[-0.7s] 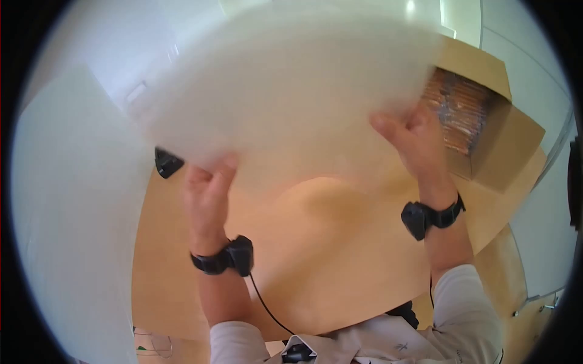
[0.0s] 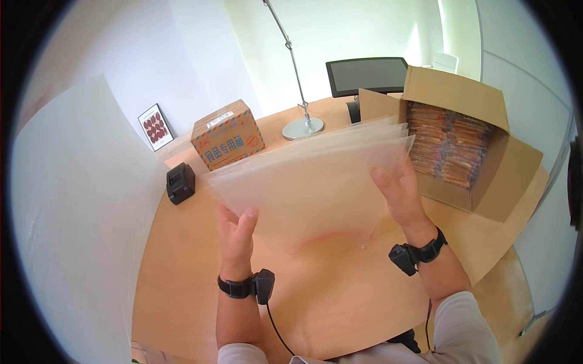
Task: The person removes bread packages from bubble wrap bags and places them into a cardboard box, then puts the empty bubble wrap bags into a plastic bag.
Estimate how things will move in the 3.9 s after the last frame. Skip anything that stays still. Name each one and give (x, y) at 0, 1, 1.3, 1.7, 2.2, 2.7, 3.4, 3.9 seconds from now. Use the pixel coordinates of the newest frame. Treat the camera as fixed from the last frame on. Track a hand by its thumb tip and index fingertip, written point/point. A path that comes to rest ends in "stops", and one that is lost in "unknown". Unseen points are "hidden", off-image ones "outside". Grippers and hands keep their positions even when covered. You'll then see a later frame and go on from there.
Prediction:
left hand: (252, 207)/(240, 179) (257, 207)/(254, 187) (251, 208)/(243, 182) (258, 210)/(250, 182) (258, 214)/(256, 186) (256, 211)/(257, 194) (253, 204)/(258, 211) (252, 206)/(259, 197)
right hand: (374, 171)/(380, 139) (371, 171)/(371, 148) (373, 171)/(373, 142) (374, 166)/(373, 141) (371, 171)/(371, 145) (363, 195)/(360, 180) (371, 176)/(362, 170) (369, 194)/(359, 185)

